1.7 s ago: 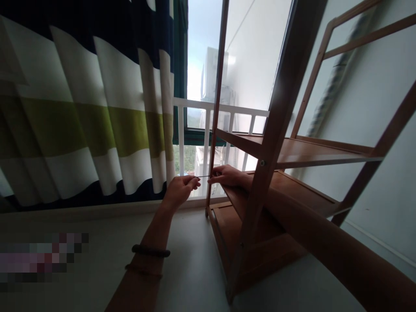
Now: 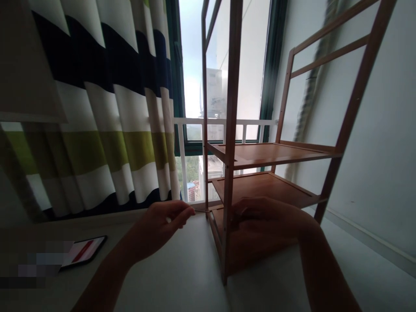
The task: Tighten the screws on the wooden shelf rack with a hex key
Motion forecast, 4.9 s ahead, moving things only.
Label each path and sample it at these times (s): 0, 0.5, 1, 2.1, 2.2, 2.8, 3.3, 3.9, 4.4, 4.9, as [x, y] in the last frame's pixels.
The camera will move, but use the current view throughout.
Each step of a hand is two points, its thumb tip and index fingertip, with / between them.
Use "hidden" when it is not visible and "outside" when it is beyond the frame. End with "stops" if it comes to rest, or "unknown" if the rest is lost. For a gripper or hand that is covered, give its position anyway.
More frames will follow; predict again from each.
small metal hex key: [197, 211] [205, 225] [208, 220] [206, 222] [207, 223] [208, 224] [208, 224] [210, 226] stops
left hand: [194, 212]/[190, 223] [198, 224]/[202, 223] [201, 222]/[202, 222] [202, 226]/[201, 225] [205, 226]/[204, 225] [204, 228]/[204, 228] [204, 228]/[204, 228] [207, 230]/[212, 234] [209, 229]/[213, 236] [204, 236]/[216, 226]
right hand: [241, 225]/[227, 212] [221, 218]/[218, 213] [224, 212]/[218, 209] [222, 210]/[221, 213] stops

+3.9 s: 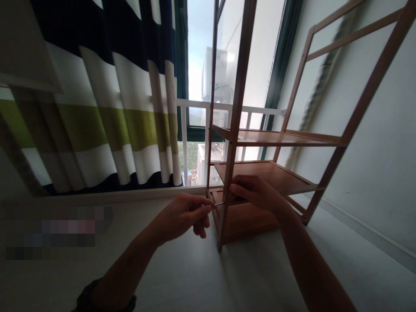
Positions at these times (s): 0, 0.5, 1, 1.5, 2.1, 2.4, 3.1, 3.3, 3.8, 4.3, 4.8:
left hand: [214, 207]/[218, 212] [216, 206]/[219, 213] [212, 212]/[222, 205] [210, 211]/[210, 208] [206, 219]/[211, 205] [206, 216]/[210, 203] [204, 223]/[204, 214] [203, 219]/[204, 211] [206, 221]/[208, 214] [203, 218]/[210, 208] [205, 200]/[204, 209]

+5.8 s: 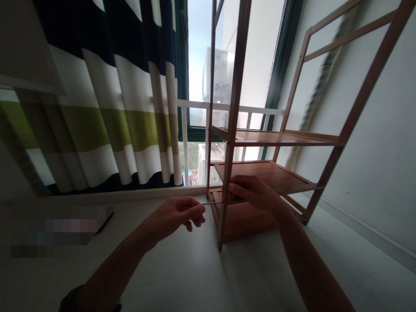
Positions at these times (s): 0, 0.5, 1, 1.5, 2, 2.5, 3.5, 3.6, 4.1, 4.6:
left hand: [207, 208]/[204, 217] [205, 211]/[207, 219] [204, 206]/[200, 219] [204, 201]/[204, 219] [206, 205]/[203, 221] [206, 204]/[204, 220] [208, 208]/[199, 226] stops

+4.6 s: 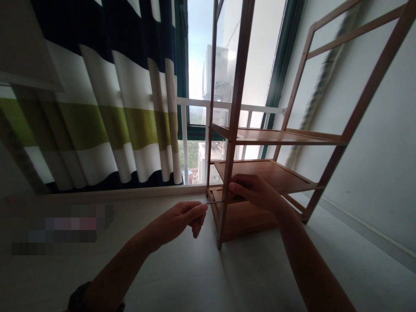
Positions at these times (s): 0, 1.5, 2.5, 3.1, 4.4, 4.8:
small metal hex key: [213, 203] [213, 202] [187, 203] [195, 165] [191, 146] [197, 137]
left hand: [207, 206]/[200, 226] [208, 205]/[206, 217] [179, 200]/[182, 201] [187, 159]/[189, 160] [187, 142]/[185, 140] [193, 135]/[192, 136]
right hand: [231, 188]/[227, 192] [231, 188]/[228, 193] [230, 187]/[226, 192] [264, 127]/[262, 138] [207, 121]/[209, 129] [207, 128]/[206, 126]

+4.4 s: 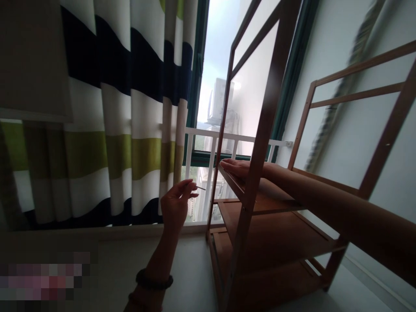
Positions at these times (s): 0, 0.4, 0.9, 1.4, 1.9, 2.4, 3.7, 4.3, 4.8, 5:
small metal hex key: [200, 187] [206, 174] [206, 175] [208, 173] [209, 168] [209, 167] [203, 177] [192, 186] [195, 177] [193, 176]
left hand: [196, 184]/[193, 180] [202, 173]/[200, 173] [204, 176]/[202, 173] [204, 174]/[201, 170] [204, 168]/[201, 165] [205, 169]/[203, 166] [197, 177]/[193, 173] [184, 189]/[181, 185] [189, 183]/[186, 178] [189, 181]/[185, 176]
right hand: [220, 163]/[219, 167] [219, 169]/[215, 162] [215, 158]/[218, 173] [215, 160]/[218, 172] [217, 163]/[216, 160] [218, 163]/[216, 161] [217, 164]/[216, 162] [210, 166]/[209, 168] stops

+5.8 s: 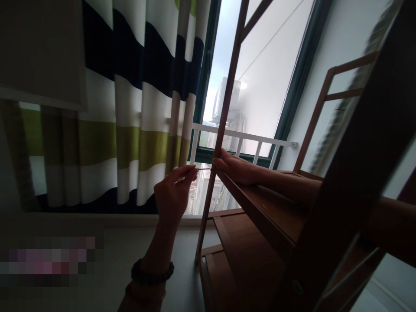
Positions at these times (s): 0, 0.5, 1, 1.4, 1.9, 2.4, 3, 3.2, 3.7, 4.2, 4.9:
left hand: [197, 171]/[195, 166] [199, 172]/[197, 167] [199, 172]/[197, 167] [202, 174]/[201, 167] [201, 170]/[199, 164] [195, 170]/[199, 160] [195, 171]/[193, 169] [196, 173]/[193, 170] [199, 173]/[194, 170] [199, 168]/[196, 166] [205, 162]/[201, 161]
right hand: [214, 160]/[215, 163] [215, 160]/[215, 161] [215, 159]/[214, 161] [215, 160]/[215, 162] [215, 160]/[215, 162] [215, 160]/[215, 162] [214, 159]/[214, 161] [227, 164]/[229, 164] [320, 233]/[312, 243] [292, 208]/[280, 214] [224, 168]/[236, 177]

